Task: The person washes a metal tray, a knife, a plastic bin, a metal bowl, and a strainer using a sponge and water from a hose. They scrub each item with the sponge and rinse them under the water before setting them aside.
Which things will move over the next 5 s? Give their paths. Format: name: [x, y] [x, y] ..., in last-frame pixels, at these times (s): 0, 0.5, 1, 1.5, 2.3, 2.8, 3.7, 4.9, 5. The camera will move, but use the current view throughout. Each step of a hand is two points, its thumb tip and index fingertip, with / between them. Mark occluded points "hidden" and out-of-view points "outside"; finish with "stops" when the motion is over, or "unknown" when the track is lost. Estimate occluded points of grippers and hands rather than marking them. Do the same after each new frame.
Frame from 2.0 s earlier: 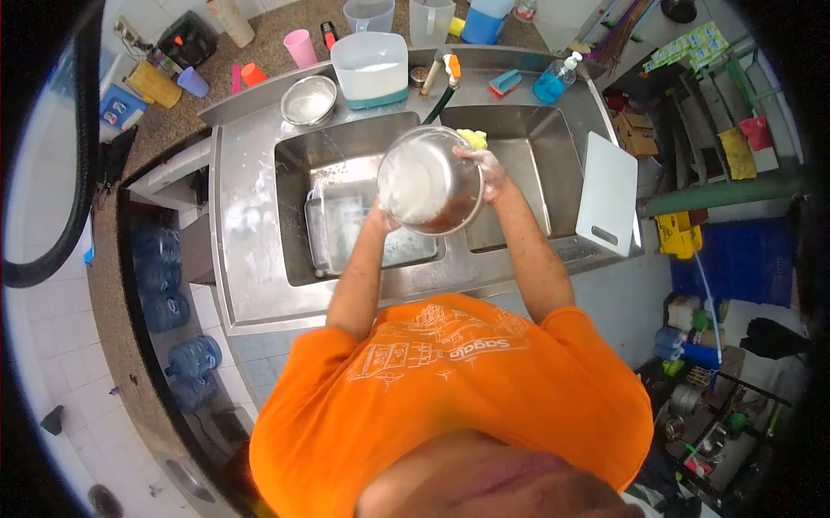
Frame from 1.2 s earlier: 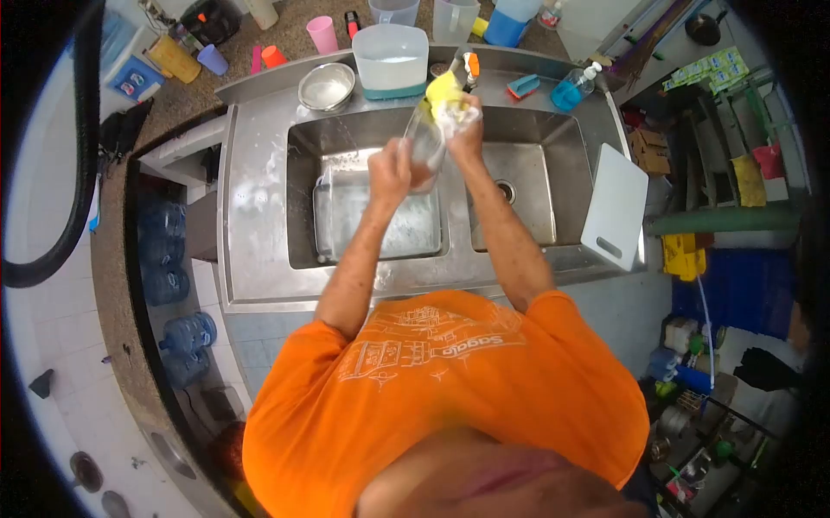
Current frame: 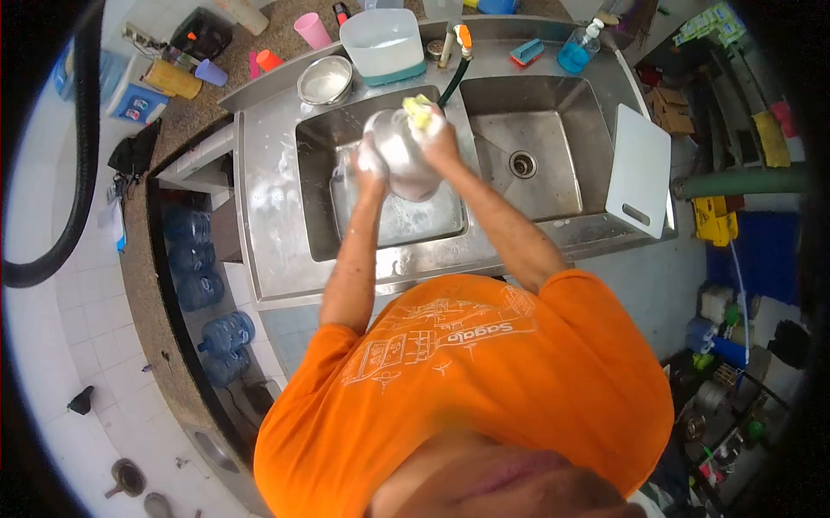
stainless steel bowl: [403, 153] [356, 174] [381, 198] [407, 200] [422, 197] [413, 175] [426, 194] [385, 173] [382, 173]
yellow sponge: [419, 113] [347, 192] hidden hidden [387, 43] stops
green hose: [454, 82] [454, 82] [454, 82] [458, 101] [442, 107] [460, 108] [460, 108] [445, 106] [442, 107]
left hand: [366, 137]/[376, 137] [317, 180]/[322, 169] [393, 208]/[391, 203] [401, 198]/[401, 194] [418, 171]/[418, 170] [411, 142]/[424, 146] [406, 202]/[393, 201] [366, 183]/[379, 166] [374, 181]/[385, 166]
right hand: [422, 129]/[427, 114] [351, 190]/[346, 166] [352, 49]/[356, 32] [416, 119]/[423, 119] [402, 139]/[404, 139] [431, 152]/[419, 154] [421, 202]/[425, 192] [404, 137]/[412, 135] [400, 139]/[409, 135]

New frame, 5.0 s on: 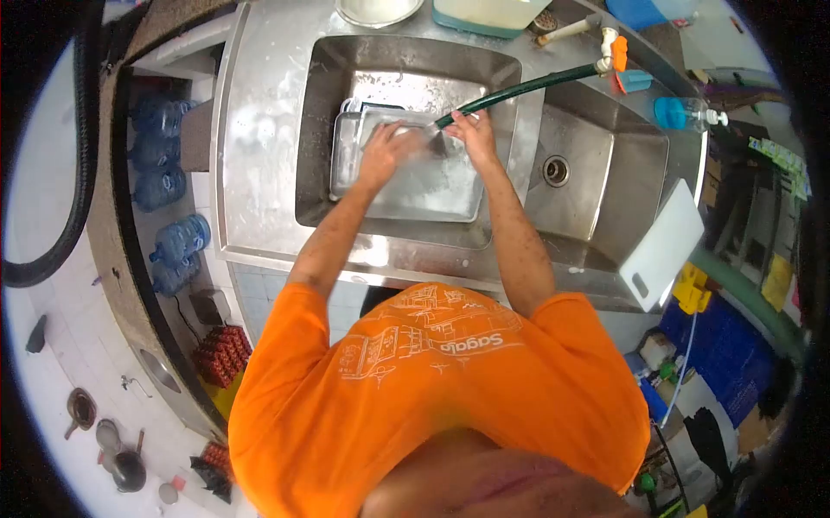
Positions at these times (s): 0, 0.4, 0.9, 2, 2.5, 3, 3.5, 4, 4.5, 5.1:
stainless steel bowl: [415, 145] [416, 159] [410, 153] [409, 173] [408, 171] [443, 158] [429, 156] [433, 163] [449, 157] [432, 161]
green hose: [516, 91] [514, 89] [516, 92] [530, 101] [526, 100] [524, 93] [524, 93] [515, 90] [524, 102] [529, 101]
left hand: [400, 150]/[422, 138] [415, 174]/[436, 167] [368, 160]/[382, 136] [378, 182]/[378, 167] [378, 187]/[374, 166] [409, 175]/[400, 156] [401, 174]/[391, 155] [414, 160]/[420, 139] [440, 146]/[441, 129] [409, 170]/[403, 160]
right hand: [455, 112]/[464, 108] [452, 115]/[466, 109] [457, 119]/[472, 109] [466, 149]/[488, 133] [458, 146]/[471, 137] [442, 135]/[430, 134] [428, 153]/[426, 154] [451, 119]/[457, 115] [457, 141]/[461, 141] [455, 132]/[455, 148]

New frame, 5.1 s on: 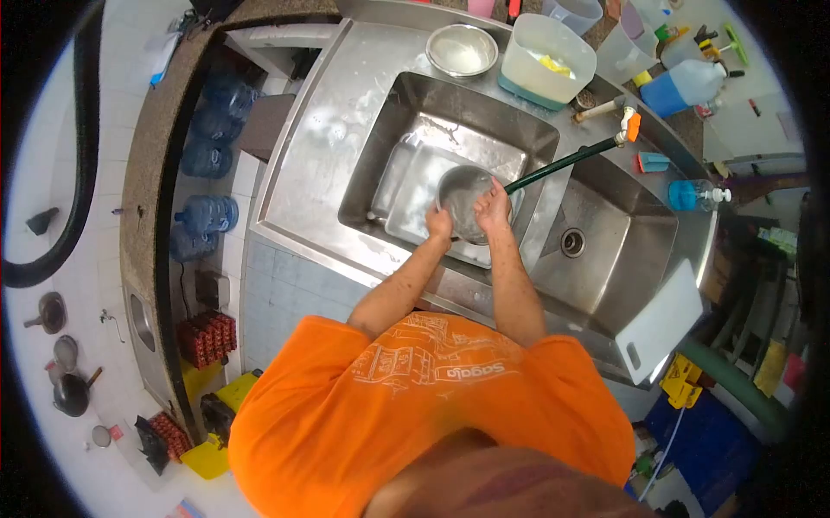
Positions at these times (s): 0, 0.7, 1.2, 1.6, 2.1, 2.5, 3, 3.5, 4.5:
stainless steel bowl: [468, 202] [459, 195] [447, 197] [439, 203] [435, 205] [389, 205] [270, 208] [294, 136] [436, 195]
left hand: [447, 205]/[444, 196] [431, 207]/[427, 192] [415, 209]/[410, 192] [407, 216]/[403, 197] [403, 220]/[399, 202] [354, 226]/[357, 219] [251, 231]/[240, 219] [283, 162]/[273, 133] [421, 191]/[414, 171]
right hand: [495, 178]/[491, 191] [495, 188]/[496, 200] [494, 187]/[497, 201] [493, 187]/[496, 201] [493, 187]/[497, 202] [495, 197]/[497, 202] [501, 202]/[499, 201] [502, 208]/[501, 206] [495, 172]/[507, 170]

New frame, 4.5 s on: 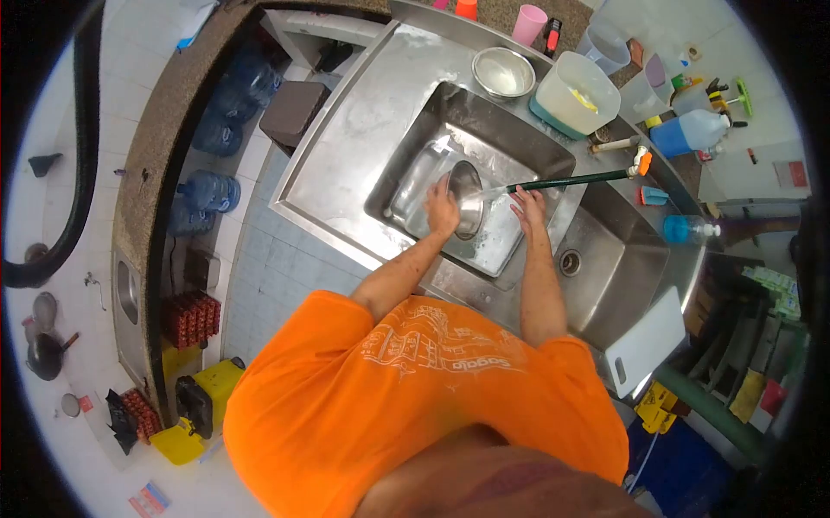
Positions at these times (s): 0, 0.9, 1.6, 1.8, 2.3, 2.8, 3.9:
stainless steel bowl: [463, 199] [488, 203] [497, 189] [471, 192] [322, 134] [358, 83] [348, 134]
left hand: [450, 194]/[446, 175] [473, 195]/[466, 175] [479, 201]/[492, 174] [434, 189]/[438, 173] [301, 142]/[292, 119] [337, 96]/[333, 71] [428, 193]/[424, 191]
right hand: [518, 187]/[526, 186] [520, 194]/[523, 195] [522, 196]/[523, 197] [523, 202]/[525, 202] [522, 204]/[526, 203] [522, 207]/[526, 207] [504, 226]/[513, 232]

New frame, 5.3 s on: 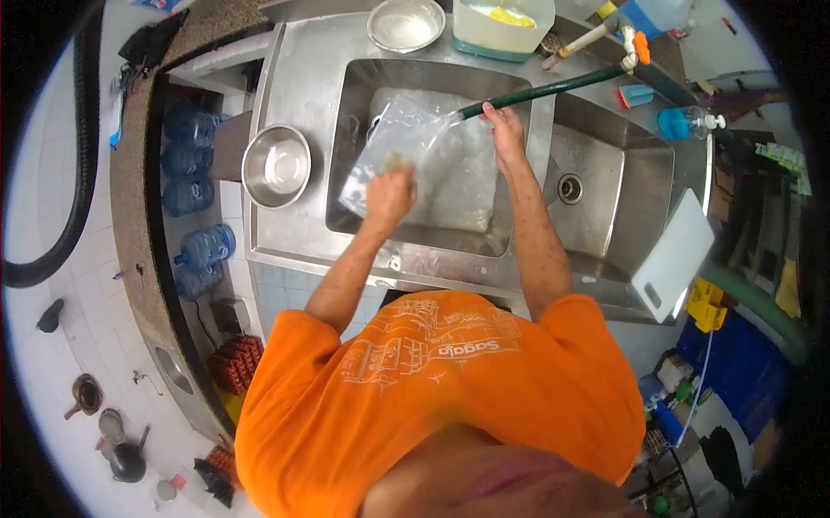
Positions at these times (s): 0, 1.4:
left hand: [411, 181]/[405, 177] [417, 164]/[407, 163]
right hand: [486, 105]/[484, 105] [457, 132]/[464, 112]

